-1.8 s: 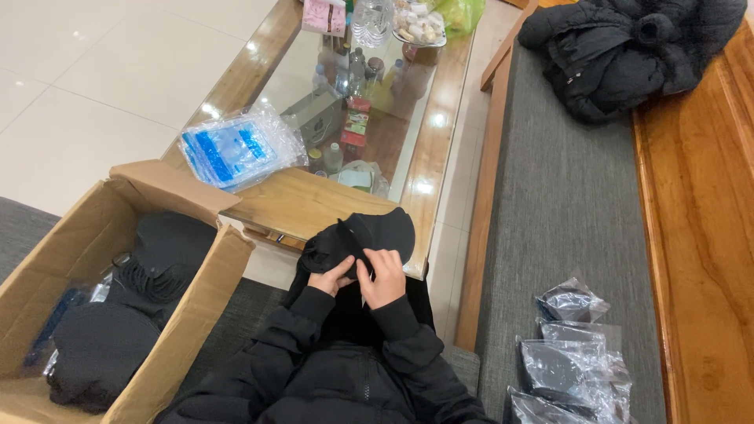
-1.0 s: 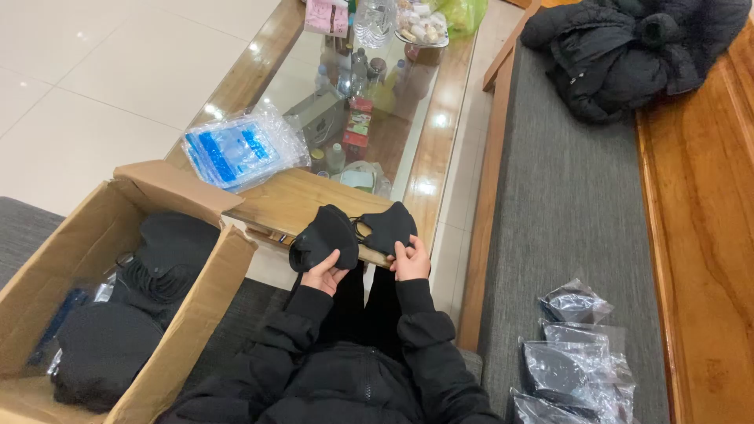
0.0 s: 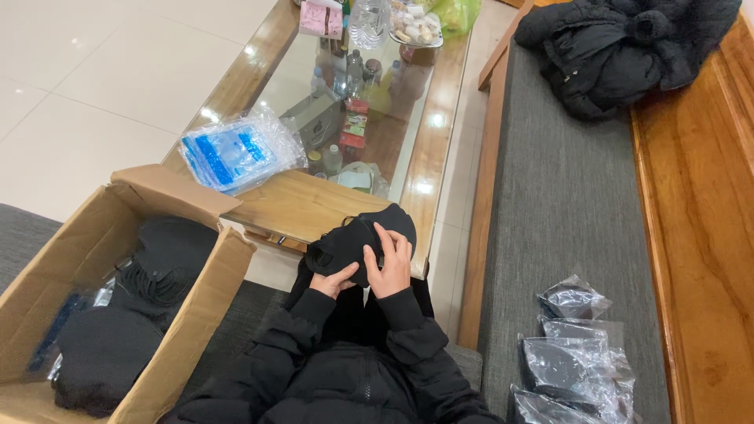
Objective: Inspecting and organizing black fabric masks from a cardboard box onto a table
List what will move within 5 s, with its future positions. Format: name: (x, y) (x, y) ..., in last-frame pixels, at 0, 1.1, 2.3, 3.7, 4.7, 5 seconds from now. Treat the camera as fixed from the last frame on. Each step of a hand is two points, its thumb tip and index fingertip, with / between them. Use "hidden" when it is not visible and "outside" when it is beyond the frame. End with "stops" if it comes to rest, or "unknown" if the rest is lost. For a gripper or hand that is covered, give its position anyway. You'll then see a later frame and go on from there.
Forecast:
black fabric mask: hidden (358, 247) (390, 216) (391, 227) stops
left hand: (359, 265)/(344, 250) (363, 267)/(348, 252) (347, 260)/(343, 256) (366, 268)/(358, 259) (361, 263)/(351, 252) (362, 262)/(350, 249)
right hand: (367, 248)/(376, 225) (361, 251)/(367, 247) (402, 236)/(402, 236) (371, 251)/(386, 222) (360, 261)/(360, 253) (369, 256)/(369, 247)

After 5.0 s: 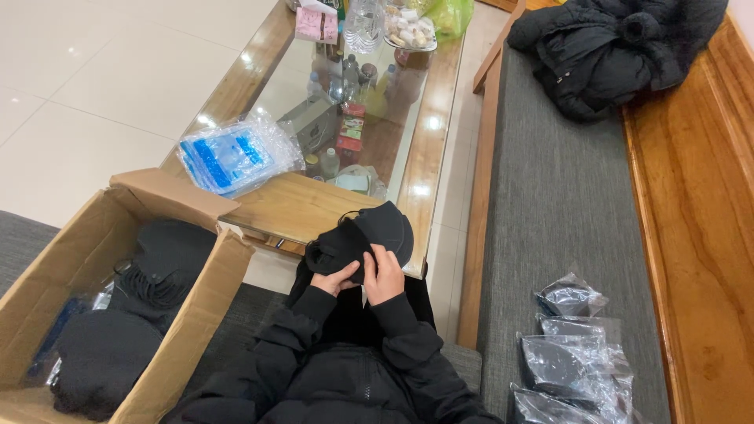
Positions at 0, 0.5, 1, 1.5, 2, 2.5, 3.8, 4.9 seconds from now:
stack of black fabric masks: (331, 252) (323, 246) (332, 246) (335, 246) (344, 255) (348, 261) (329, 254) (332, 245)
black fabric mask: (355, 241) (384, 225) (385, 225) (389, 223) (389, 223) (389, 223) (389, 223) hidden
black fabric mask: hidden hidden hidden hidden hidden hidden (357, 238) (386, 227)
left hand: (361, 262)/(349, 249) (338, 249)/(341, 253) (348, 256)/(346, 257) (348, 255)/(348, 256) (361, 264)/(354, 253) (368, 276)/(355, 259) (352, 259)/(350, 258) (343, 254)/(344, 258)
right hand: (367, 255)/(367, 247) (397, 235)/(397, 234) (394, 238)/(404, 232) (388, 237)/(400, 227) (366, 251)/(379, 226) (369, 247)/(372, 228) (375, 246)/(377, 240) (395, 241)/(412, 227)

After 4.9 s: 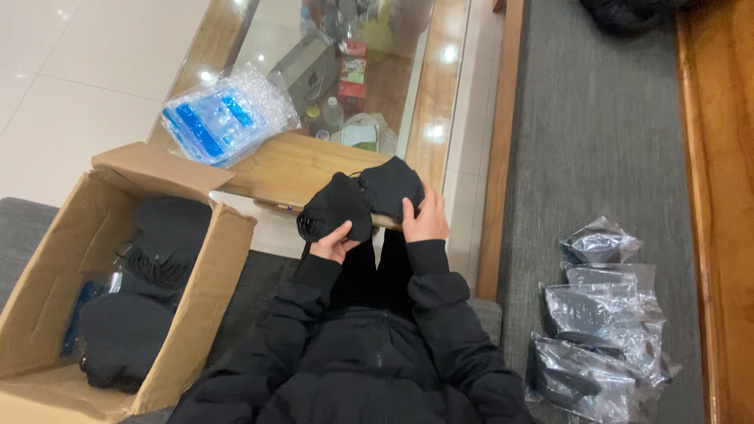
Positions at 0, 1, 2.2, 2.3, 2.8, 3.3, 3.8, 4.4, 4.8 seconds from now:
stack of black fabric masks: (335, 211) (352, 220) (336, 220) (336, 218) (337, 219) (327, 209) (335, 212) (344, 215) (351, 218)
black fabric mask: hidden hidden (348, 214) (344, 214) (351, 216) (395, 187) (399, 190) stops
left hand: (348, 219)/(349, 224) (370, 226)/(363, 217) (366, 224)/(360, 217) (363, 223)/(360, 219) (366, 225)/(359, 216) (342, 216)/(345, 215) (348, 222)/(348, 234) (361, 228)/(361, 227) (370, 230)/(363, 218)
right hand: (404, 200)/(422, 183) (386, 209)/(398, 181) (368, 225)/(370, 218) (366, 227)/(367, 221) (383, 219)/(379, 215) (409, 206)/(410, 202) (414, 206)/(423, 197) (412, 206)/(421, 194) (374, 223)/(389, 193)

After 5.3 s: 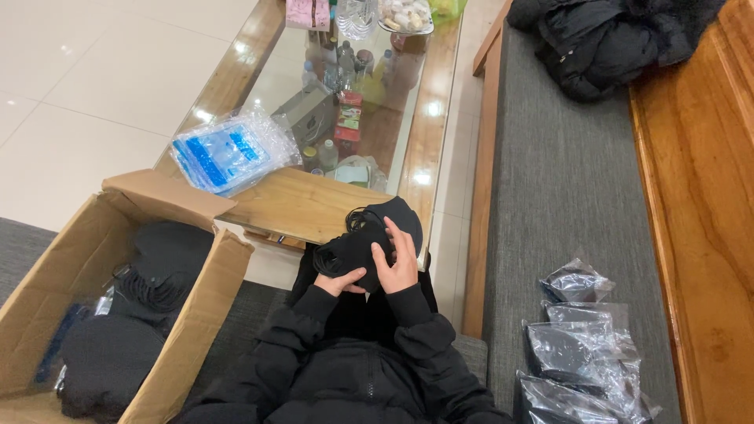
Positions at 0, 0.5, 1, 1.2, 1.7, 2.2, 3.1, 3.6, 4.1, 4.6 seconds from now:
stack of black fabric masks: (351, 253) (350, 260) (334, 251) (334, 252) (336, 243) (341, 241) (336, 242) (340, 244) (341, 245) (344, 249)
black fabric mask: hidden hidden (354, 243) (354, 247) (393, 226) stops
black smartphone: hidden hidden hidden hidden outside outside hidden hidden hidden (570, 383)
left hand: (368, 270)/(358, 252) (370, 275)/(362, 255) (365, 265)/(353, 247) (367, 258)/(353, 244) (345, 251)/(346, 262) (344, 252)/(349, 256) (345, 255)/(349, 260) (348, 254)/(352, 260) (351, 259)/(356, 258) (352, 261)/(354, 266)
right hand: (374, 245)/(385, 219) (375, 244)/(377, 236) (367, 256)/(369, 251) (372, 254)/(373, 248) (413, 242)/(430, 233) outside unknown

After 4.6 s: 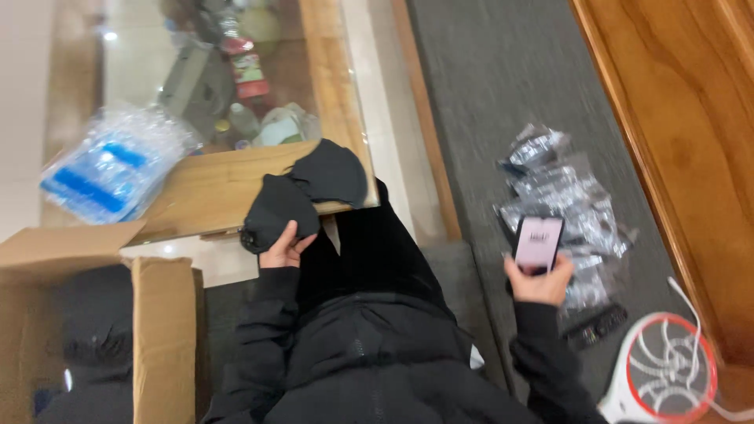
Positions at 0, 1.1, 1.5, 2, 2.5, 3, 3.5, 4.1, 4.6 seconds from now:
stack of black fabric masks: (279, 213) (277, 215) (276, 215) (276, 212) (286, 215) (287, 226) (273, 221) (260, 213) (268, 215)
black fabric mask: hidden hidden hidden hidden hidden hidden (284, 202) (319, 170) (316, 172)
black smartphone: (537, 246) (546, 224) (504, 249) (515, 338) hidden hidden hidden hidden hidden
left hand: (293, 221)/(298, 226) (289, 222)/(291, 234) (288, 222)/(294, 231) (288, 224)/(291, 212) (298, 220)/(294, 214) (311, 224)/(300, 218) (298, 220)/(289, 211) (276, 220)/(282, 227) (288, 221)/(286, 230)
right hand: (506, 262)/(553, 256) (508, 240)/(567, 237) (481, 274)/(524, 262) (501, 352)/(539, 345) (333, 216)/(333, 205) (298, 199)/(289, 187) (302, 225)/(298, 218) (343, 182)/(345, 175) (334, 189)/(341, 168)

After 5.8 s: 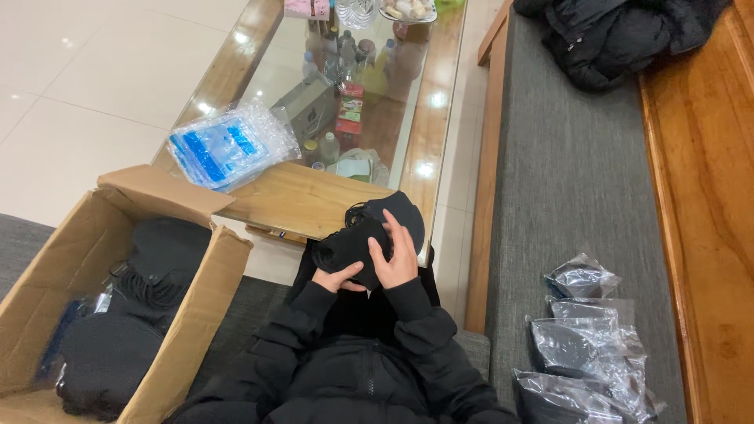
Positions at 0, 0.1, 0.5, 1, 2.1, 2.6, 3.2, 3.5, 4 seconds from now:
stack of black fabric masks: (349, 251) (349, 254) (347, 255) (333, 245) (325, 234) (340, 240) (348, 244) (353, 245) (355, 256)
black fabric mask: hidden hidden hidden (353, 235) (391, 218) (394, 216) stops
left hand: (365, 266)/(355, 246) (367, 269)/(357, 249) (367, 270)/(357, 248) (357, 254)/(353, 246) (335, 244)/(331, 258) (351, 257)/(343, 263) (361, 258)/(355, 246) (364, 259)/(356, 244) (368, 268)/(361, 251)
right hand: (371, 241)/(384, 213) (370, 236)/(376, 212) (366, 239)/(363, 234) (362, 252)/(366, 244) (410, 230)/(417, 224) (406, 229)/(417, 220) (368, 246)/(384, 224) (374, 249)/(387, 225) (382, 242)/(383, 226)

